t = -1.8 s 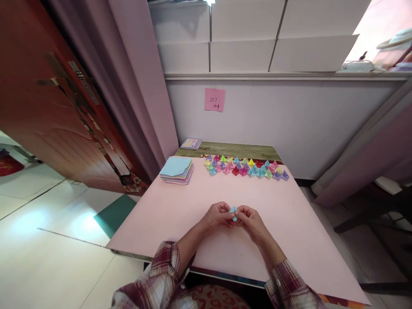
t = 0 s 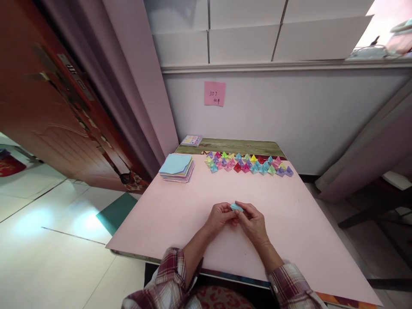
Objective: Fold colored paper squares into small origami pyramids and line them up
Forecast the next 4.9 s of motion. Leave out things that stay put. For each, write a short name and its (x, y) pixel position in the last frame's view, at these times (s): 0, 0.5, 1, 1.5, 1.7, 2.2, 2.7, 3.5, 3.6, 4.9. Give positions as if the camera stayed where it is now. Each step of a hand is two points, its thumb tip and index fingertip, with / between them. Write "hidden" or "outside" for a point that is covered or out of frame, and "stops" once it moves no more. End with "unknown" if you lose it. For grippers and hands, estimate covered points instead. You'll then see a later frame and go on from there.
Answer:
light blue origami pyramid: (236, 208) (235, 209) (235, 212) (237, 204) (236, 197) (237, 200) (231, 189) stops
left hand: (239, 211)/(237, 213) (239, 212)/(232, 210) (235, 206)/(232, 212) (231, 197)/(232, 208) (226, 197)/(226, 199) (234, 196)/(238, 196) (228, 186)/(230, 187) (226, 187)/(228, 185) (225, 187)/(227, 184) (225, 191)/(230, 188)
right hand: (237, 211)/(236, 203) (238, 210)/(235, 210) (238, 211)/(235, 209) (241, 208)/(239, 202) (244, 206)/(245, 197) (243, 204)/(244, 201) (243, 183)/(243, 184) (238, 186)/(237, 185) (239, 186)/(237, 185) (237, 190)/(233, 188)

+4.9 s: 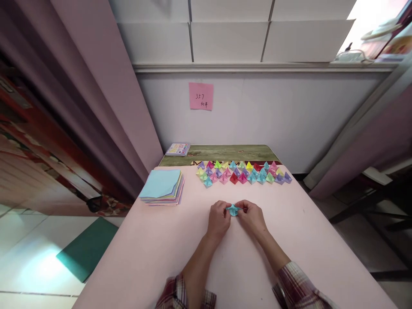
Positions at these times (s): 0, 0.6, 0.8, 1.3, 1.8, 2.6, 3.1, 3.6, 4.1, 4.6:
light blue origami pyramid: (233, 210) (233, 211) (233, 211) (233, 211) (232, 211) (231, 212) (234, 215) (232, 215) (230, 208) (218, 187)
left hand: (227, 212)/(232, 207) (228, 212)/(235, 210) (227, 212)/(235, 210) (227, 212)/(234, 209) (229, 209)/(229, 210) (226, 211)/(228, 215) (227, 210)/(228, 212) (227, 210)/(228, 215) (204, 197)/(210, 196) (204, 196)/(210, 197)
right hand: (240, 211)/(235, 207) (238, 212)/(236, 210) (237, 211)/(236, 211) (237, 211)/(235, 211) (232, 210)/(234, 215) (234, 214)/(233, 214) (239, 219)/(235, 215) (238, 220)/(235, 222) (237, 213)/(234, 213) (220, 189)/(219, 191)

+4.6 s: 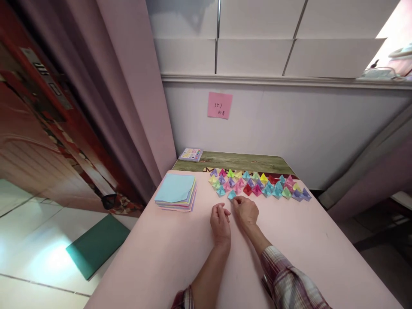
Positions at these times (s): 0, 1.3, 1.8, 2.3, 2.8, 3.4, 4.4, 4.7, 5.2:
light blue paper square: (175, 188) (175, 188) (175, 188) (182, 186) (179, 187) (254, 226) (252, 227) (254, 227) (257, 223)
left hand: (220, 205)/(225, 206) (226, 206)/(227, 206) (234, 213)/(220, 200) (191, 202)/(181, 188) (181, 197)/(178, 196) (242, 241)/(253, 240) (233, 230)/(226, 211) (241, 236)/(252, 232) (244, 211)/(239, 203)
right hand: (234, 199)/(233, 200) (235, 196)/(236, 194) (267, 225)/(263, 222) (268, 227)/(263, 226) (268, 229)/(263, 227) (264, 233)/(265, 213) (265, 228)/(267, 218) (259, 229)/(262, 218) (263, 226)/(264, 212)

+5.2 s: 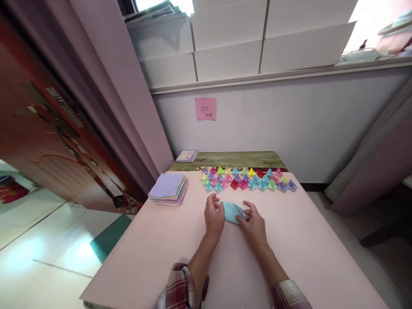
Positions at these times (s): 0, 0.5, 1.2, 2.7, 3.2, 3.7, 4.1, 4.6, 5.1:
light blue paper square: (232, 213) (243, 199) (229, 201) (240, 206) (241, 205) (240, 209) (240, 210) (236, 203) (240, 205)
left hand: (222, 203)/(218, 195) (242, 206)/(249, 217) (232, 200)/(233, 201) (242, 209)/(242, 209) (242, 209)/(242, 203) (241, 210)/(243, 205) (242, 209)/(239, 213) (235, 201)/(237, 202) (239, 204)/(241, 207)
right hand: (239, 215)/(243, 203) (250, 202)/(257, 191) (243, 215)/(236, 205) (248, 203)/(256, 191) (245, 209)/(248, 198) (245, 209)/(245, 203) (244, 206)/(246, 204) (245, 205)/(242, 202) (244, 205)/(241, 205)

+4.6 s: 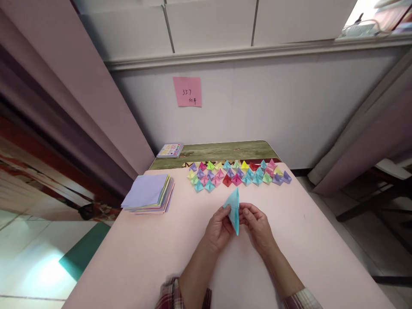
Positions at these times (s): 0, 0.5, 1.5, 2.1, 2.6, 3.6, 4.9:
light blue paper square: (234, 210) (238, 214) (237, 213) (239, 216) (238, 222) (236, 215) (234, 207)
left hand: (231, 206)/(234, 206) (236, 210)/(239, 213) (235, 209)/(237, 211) (230, 204)/(241, 212) (233, 206)/(237, 214) (234, 211)/(231, 200) (237, 212)/(231, 203)
right hand: (244, 211)/(239, 207) (243, 211)/(239, 211) (242, 211)/(238, 209) (245, 216)/(242, 214) (247, 219)/(237, 212) (242, 210)/(242, 207) (245, 207)/(243, 205)

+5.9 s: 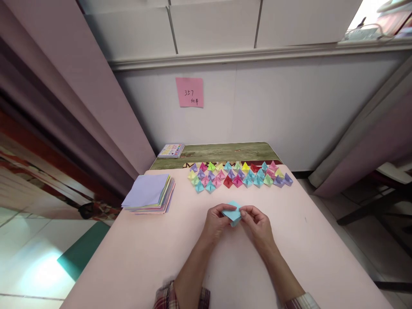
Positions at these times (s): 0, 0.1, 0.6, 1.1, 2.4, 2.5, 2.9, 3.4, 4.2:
light blue paper square: (233, 214) (234, 213) (235, 214) (234, 220) (237, 217) (238, 219) (239, 222) (234, 210) (237, 213)
left hand: (238, 215)/(236, 210) (237, 214)/(234, 209) (234, 210)/(231, 211) (236, 213)/(234, 215) (233, 213)/(236, 209) (234, 213)/(237, 210) (236, 217)/(241, 214) (230, 207)/(232, 203) (238, 212)/(237, 209)
right hand: (243, 212)/(240, 211) (240, 216)/(238, 210) (242, 212)/(244, 216) (240, 215)/(243, 206) (248, 213)/(241, 210) (246, 215)/(241, 215) (247, 210)/(242, 216) (245, 210)/(246, 201) (240, 212)/(243, 205)

